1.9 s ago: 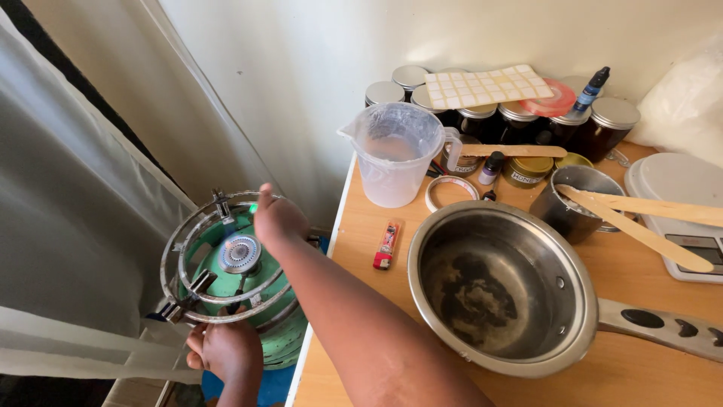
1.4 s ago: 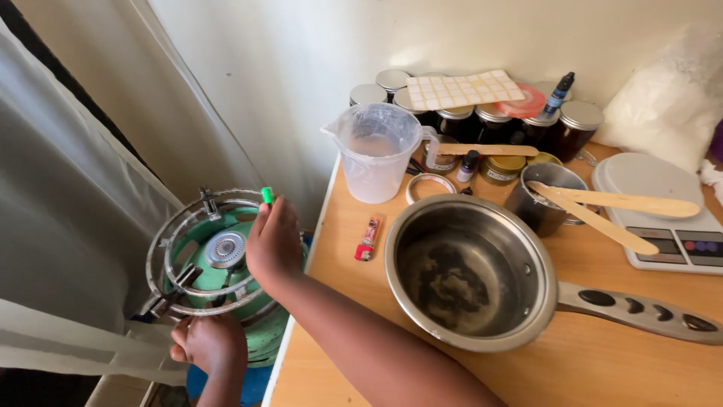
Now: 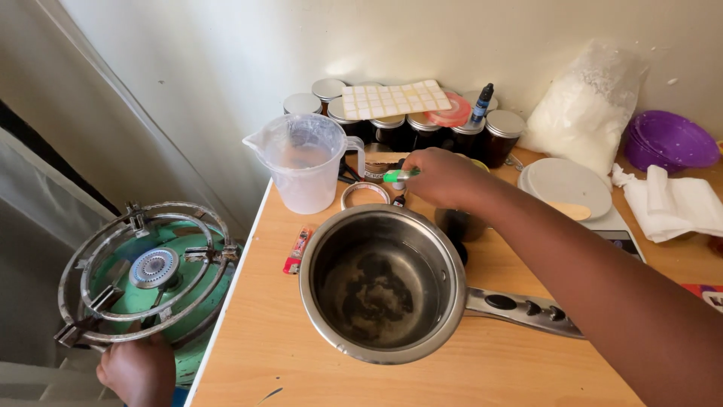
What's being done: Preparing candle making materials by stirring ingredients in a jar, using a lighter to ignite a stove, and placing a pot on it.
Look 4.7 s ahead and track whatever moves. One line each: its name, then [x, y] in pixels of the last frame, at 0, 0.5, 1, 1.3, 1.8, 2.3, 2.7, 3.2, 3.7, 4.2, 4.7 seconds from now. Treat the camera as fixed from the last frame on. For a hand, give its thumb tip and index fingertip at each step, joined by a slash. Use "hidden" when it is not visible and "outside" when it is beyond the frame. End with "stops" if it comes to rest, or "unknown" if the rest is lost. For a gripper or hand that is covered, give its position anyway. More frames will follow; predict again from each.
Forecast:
green lighter: [399, 175] [387, 186] [383, 200] [366, 199] stops
steel saucepan: [382, 283] [382, 283] [382, 283] [382, 283] [385, 287] [380, 287] [371, 292] [297, 268] [151, 230] [100, 233] [103, 235]
left hand: [150, 336]/[148, 332] [154, 332]/[138, 321] [149, 335]/[137, 321] [147, 336]/[135, 328] [116, 342]/[119, 337] [503, 389]/[498, 331] [511, 385]/[511, 313] [445, 364]/[448, 319] [269, 233]/[286, 244] [212, 223]/[213, 251] [209, 224]/[212, 248]
right hand: [399, 183]/[404, 179] [405, 195]/[396, 191] [395, 200]/[401, 186] [387, 202]/[389, 199] [534, 344]/[539, 315] [559, 360]/[552, 353] [524, 373]/[531, 361] [491, 330]/[484, 320] [307, 257]/[326, 255] [238, 244]/[249, 247] [232, 242]/[245, 242]

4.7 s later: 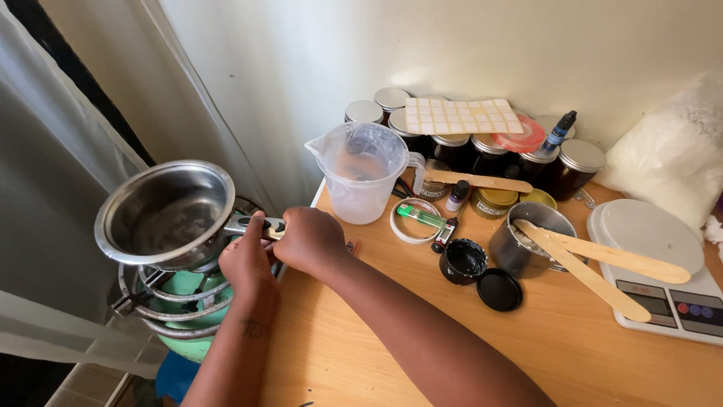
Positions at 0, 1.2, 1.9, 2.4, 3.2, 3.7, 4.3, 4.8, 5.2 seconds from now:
left hand: [261, 217]/[260, 241] [258, 211]/[262, 224] [265, 210]/[260, 233] [263, 211]/[258, 232] [252, 206]/[261, 211] [244, 193]/[259, 212] [256, 201]/[264, 213] [255, 202]/[263, 213] [246, 199]/[260, 216]
right hand: [283, 240]/[294, 242] [300, 246]/[293, 227] [300, 242]/[300, 230] [302, 242]/[300, 226] [303, 235]/[296, 218] [301, 234]/[295, 217] [305, 237]/[303, 225] [303, 236]/[301, 224] [305, 239]/[298, 220]

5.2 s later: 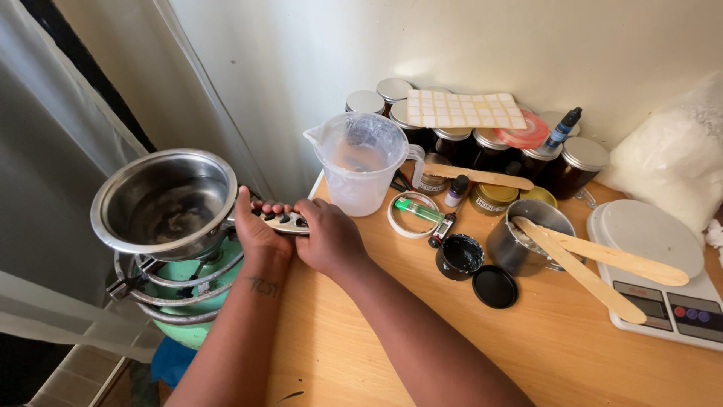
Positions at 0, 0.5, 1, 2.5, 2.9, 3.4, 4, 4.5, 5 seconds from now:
folded wad of white tissue: outside outside outside outside outside outside outside [428, 230] [456, 239]
left hand: [245, 189]/[259, 207] [243, 184]/[256, 205] [249, 182]/[260, 201] [396, 271]/[376, 237] [514, 310]/[534, 295] [416, 254]/[442, 296] [415, 247]/[440, 284] [426, 276]/[446, 235] [421, 239]/[422, 212]
right hand: [303, 233]/[297, 213] [303, 230]/[294, 208] [310, 230]/[298, 206] [480, 249]/[397, 224] [682, 232]/[603, 218] outside outside [451, 299]/[441, 285] [577, 221]/[566, 218]

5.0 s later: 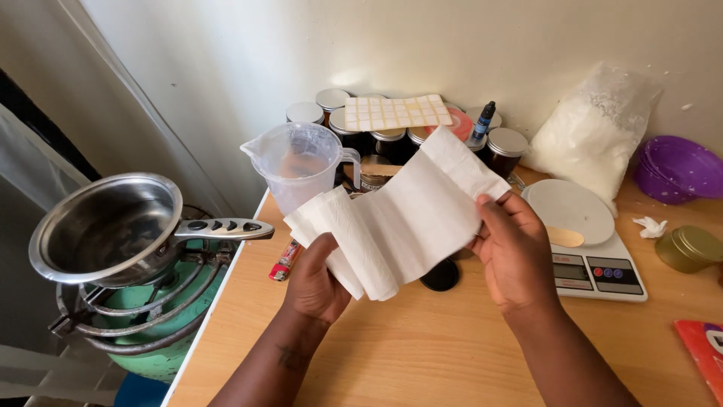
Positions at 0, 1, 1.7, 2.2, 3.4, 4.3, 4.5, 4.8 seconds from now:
folded wad of white tissue: [390, 226] [381, 239] [407, 233] [383, 230] [486, 240] [348, 210] [339, 207] [327, 201]
left hand: [347, 228]/[352, 204] [372, 258]/[380, 213] [389, 262]/[396, 229] [338, 210]/[366, 201] [402, 326]/[401, 325] [342, 204]/[343, 201] [332, 200]/[330, 196] [318, 201]/[312, 186]
right hand: [484, 195]/[477, 195] [425, 266]/[419, 225] [403, 282]/[408, 220] [430, 289]/[434, 262] [522, 190]/[518, 188] [431, 247]/[420, 239] [414, 266]/[408, 262] [422, 268]/[436, 279]

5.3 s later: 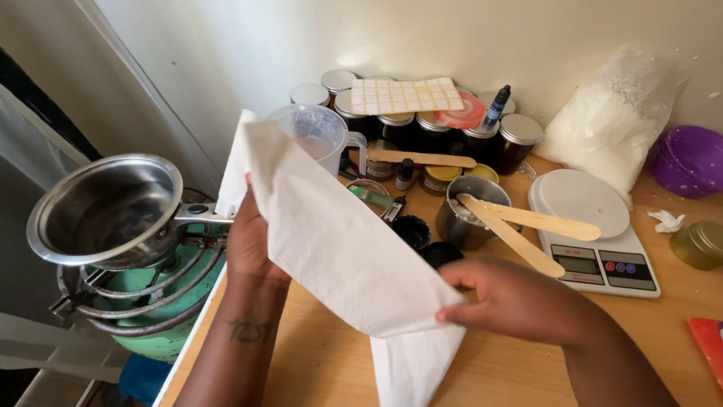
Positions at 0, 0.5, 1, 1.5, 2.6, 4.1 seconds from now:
folded wad of white tissue: [258, 167] [228, 165] [246, 206] [374, 225] [700, 222] [662, 228]
torn strip of white tissue: hidden [479, 312] [498, 328] [511, 376] [511, 376] [377, 292]
left hand: [254, 175]/[285, 168] [220, 171]/[244, 160] [202, 171]/[230, 159] [362, 234]/[378, 212] [370, 232]/[381, 204] [396, 258]/[372, 221]
right hand: [437, 319]/[440, 316] [475, 273]/[496, 279] [501, 306]/[470, 282] [401, 306]/[389, 250] [659, 317]/[643, 294] [401, 317]/[383, 242]

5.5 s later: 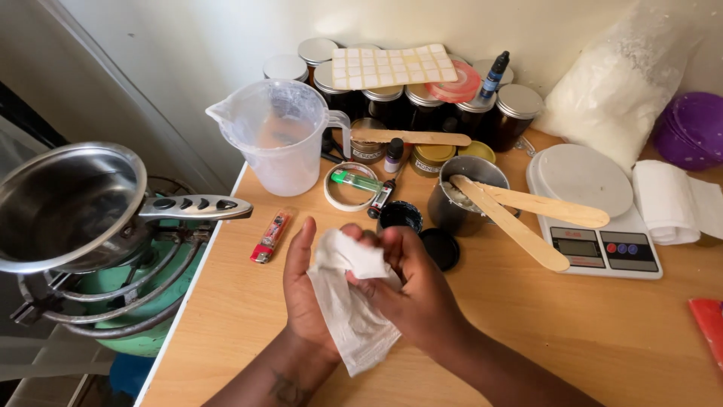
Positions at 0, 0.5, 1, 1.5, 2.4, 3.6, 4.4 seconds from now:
torn strip of white tissue: [352, 296] [424, 222] [328, 324] [298, 325] [402, 253] [428, 290] [406, 321]
left hand: [311, 221]/[362, 235] [275, 203]/[341, 173] [348, 245]/[422, 234] [347, 315]/[346, 263] [399, 246]/[405, 233] [439, 352]/[410, 234] [409, 318]/[405, 319]
right hand: [353, 281]/[376, 255] [456, 239]/[450, 210] [320, 383]/[308, 310] [327, 357]/[302, 310] [420, 258]/[402, 201] [423, 232]/[409, 255] [422, 271]/[325, 283]

